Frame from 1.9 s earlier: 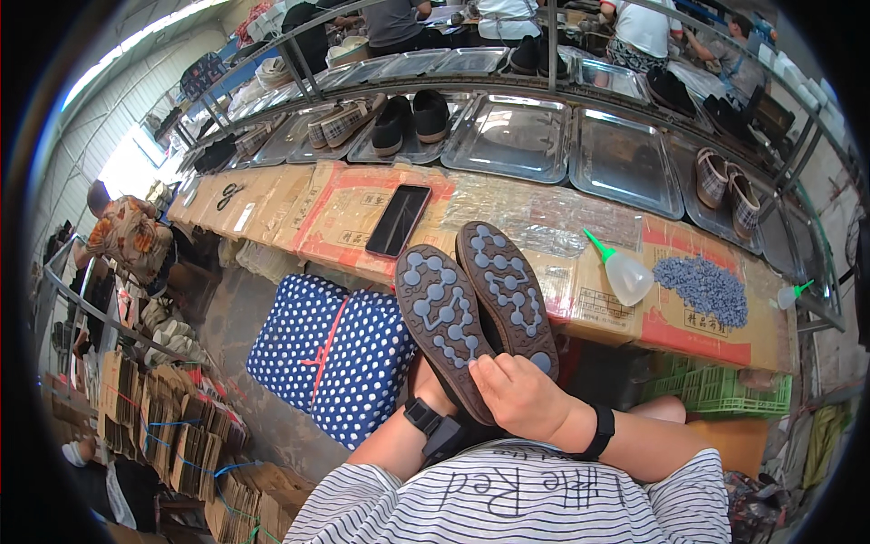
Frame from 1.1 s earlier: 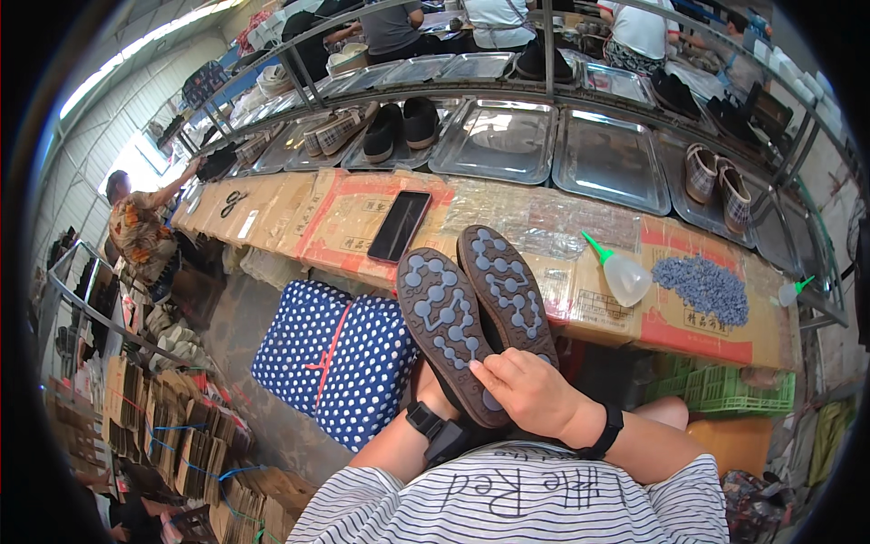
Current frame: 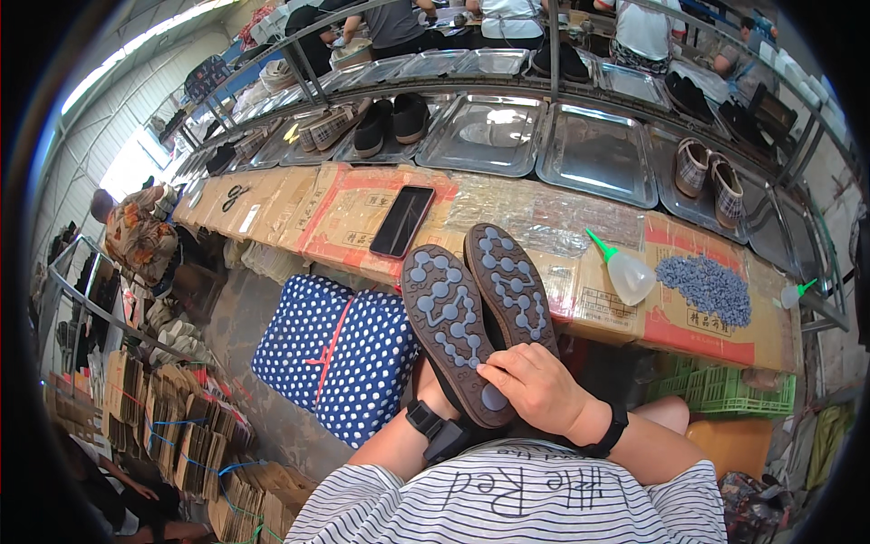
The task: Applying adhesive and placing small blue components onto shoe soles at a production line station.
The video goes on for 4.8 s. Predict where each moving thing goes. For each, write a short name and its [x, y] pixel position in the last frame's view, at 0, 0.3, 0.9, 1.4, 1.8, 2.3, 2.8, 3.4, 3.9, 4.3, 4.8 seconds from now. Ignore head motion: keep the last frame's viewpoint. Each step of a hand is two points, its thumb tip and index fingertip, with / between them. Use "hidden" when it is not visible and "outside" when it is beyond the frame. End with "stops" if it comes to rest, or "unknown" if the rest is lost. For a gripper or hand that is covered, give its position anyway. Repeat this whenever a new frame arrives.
pair of black slip-on shoes: [478, 321] [481, 322] [514, 159] [525, 129] stops
left hand: [463, 347]/[476, 346] [469, 348]/[483, 348] [462, 169]/[462, 170] [498, 229]/[504, 229] [483, 239]/[487, 236] [486, 242]/[489, 239] [487, 242]/[491, 240] [491, 242]/[494, 240] [493, 243]/[497, 240] stops
right hand: [504, 387]/[485, 368] [503, 384]/[486, 364] [625, 371]/[617, 359] [652, 352]/[662, 353] [694, 324]/[698, 314] [689, 318]/[689, 306] [679, 302]/[679, 286] [680, 302]/[681, 284] [680, 301]/[683, 283] [676, 301]/[679, 281] [682, 302]/[687, 284]

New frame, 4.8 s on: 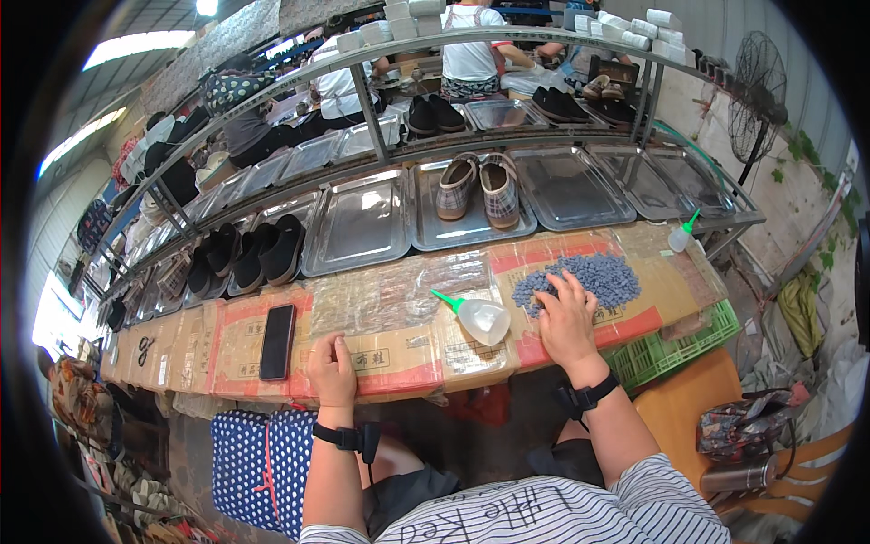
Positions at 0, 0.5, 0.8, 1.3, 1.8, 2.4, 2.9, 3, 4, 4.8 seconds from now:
left hand: [337, 340]/[341, 336] [339, 339]/[342, 336] [341, 338]/[344, 335] [344, 338]/[348, 334] [348, 336]/[352, 333] [352, 335]/[356, 332] [355, 335]/[359, 332] [355, 335]/[359, 332] [362, 333]/[365, 329] [366, 332]/[369, 328]
right hand: [545, 314]/[542, 295] [551, 312]/[546, 292] [556, 310]/[553, 289] [557, 309]/[552, 289] [561, 310]/[556, 291] [565, 308]/[557, 298] [563, 309]/[556, 300] [563, 309]/[555, 301] [570, 306]/[566, 307] [576, 305]/[575, 311]

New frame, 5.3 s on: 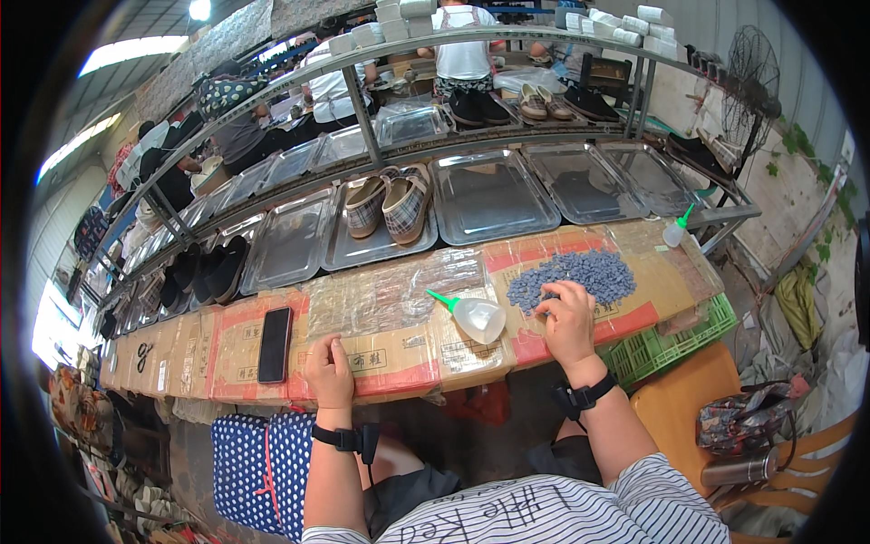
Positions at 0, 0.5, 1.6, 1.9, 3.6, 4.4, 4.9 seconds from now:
right hand: [549, 313]/[544, 311] [548, 313]/[540, 309] [559, 308]/[552, 291] [562, 307]/[557, 285] [570, 301]/[568, 295] stops

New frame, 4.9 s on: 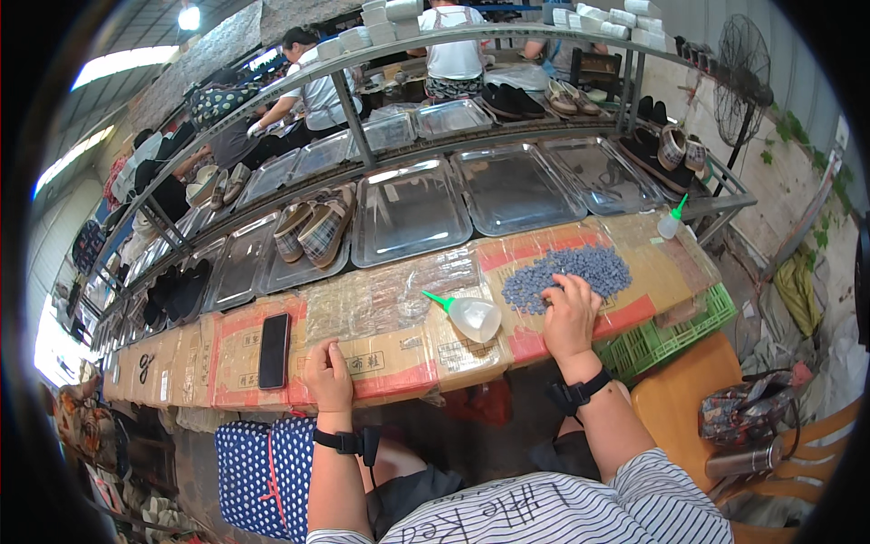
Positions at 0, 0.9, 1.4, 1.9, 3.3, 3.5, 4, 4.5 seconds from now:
left hand: [331, 345]/[335, 342] [325, 344]/[329, 341] [329, 343]/[332, 340] [326, 345]/[330, 341] [296, 343]/[302, 336] [291, 345]/[298, 337] [282, 347]/[289, 339] [279, 349]/[289, 341]
right hand: [554, 304]/[547, 294] [730, 252]/[736, 218] [609, 256]/[606, 263] [602, 271]/[598, 280] [581, 282]/[580, 289] stops

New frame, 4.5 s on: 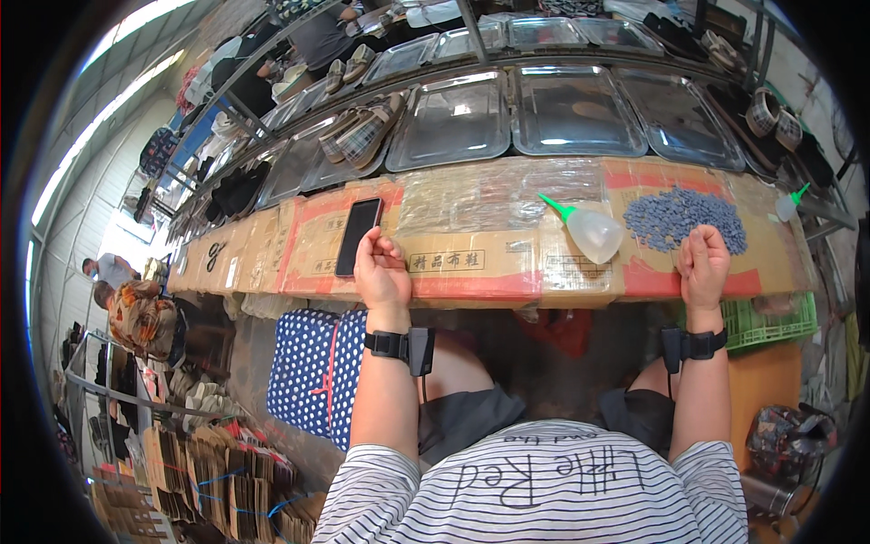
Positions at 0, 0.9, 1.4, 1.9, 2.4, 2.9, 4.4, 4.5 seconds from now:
pair of plaid slip-on shoes: [774, 120] [774, 120] [774, 120] hidden hidden hidden [747, 87] [724, 68]
left hand: [363, 238]/[376, 230] [393, 237]/[407, 234] [382, 236]/[395, 235] [407, 233]/[422, 231] [412, 230]/[428, 228] [413, 229]/[428, 227] [407, 243]/[421, 244] [407, 243]/[421, 244]
right hand: [696, 231]/[692, 236] [716, 225]/[708, 237] [724, 224]/[717, 243] [721, 227]/[716, 235] [717, 224]/[711, 230] [712, 225]/[707, 227] [714, 105]/[721, 98] [695, 93]/[704, 89]

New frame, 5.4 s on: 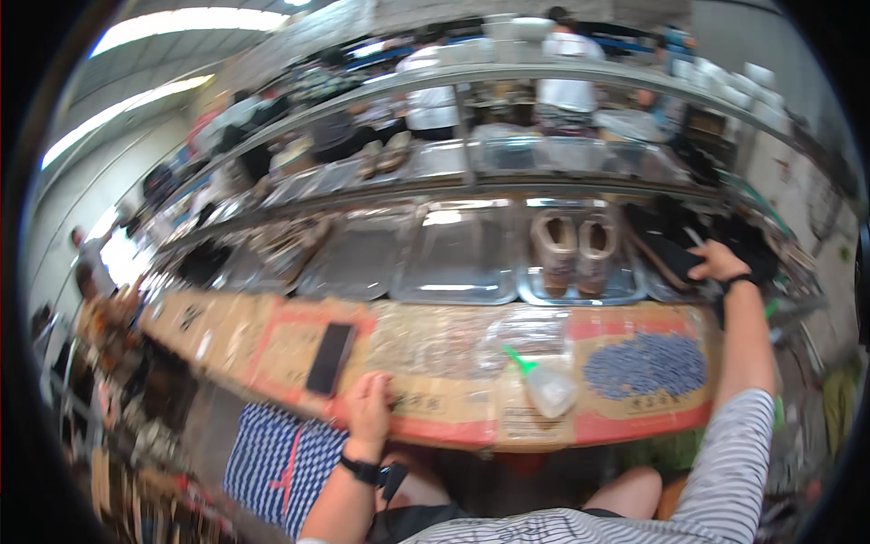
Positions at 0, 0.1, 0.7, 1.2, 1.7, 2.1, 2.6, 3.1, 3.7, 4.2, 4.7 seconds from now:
pair of black slip-on shoes: [669, 242] [679, 249] [496, 313] [451, 413] hidden hidden hidden hidden hidden hidden hidden
glue bottle with green nozzle: [548, 389] [548, 389] [548, 389] [548, 389] [548, 389] [561, 397] [529, 470] [530, 470] [501, 489] [481, 496] [502, 470]
left hand: [379, 376]/[390, 378] [392, 370]/[404, 373] [396, 374]/[408, 370] [471, 411]/[456, 416] unknown
right hand: [697, 278]/[691, 257] [709, 276]/[711, 264] [565, 357]/[587, 330] [450, 502]/[451, 494] [577, 408]/[600, 378] [547, 417]/[579, 373] [516, 491]/[547, 441] [518, 486]/[548, 443] [494, 509]/[516, 453] [475, 515]/[491, 467] [496, 491]/[508, 436]

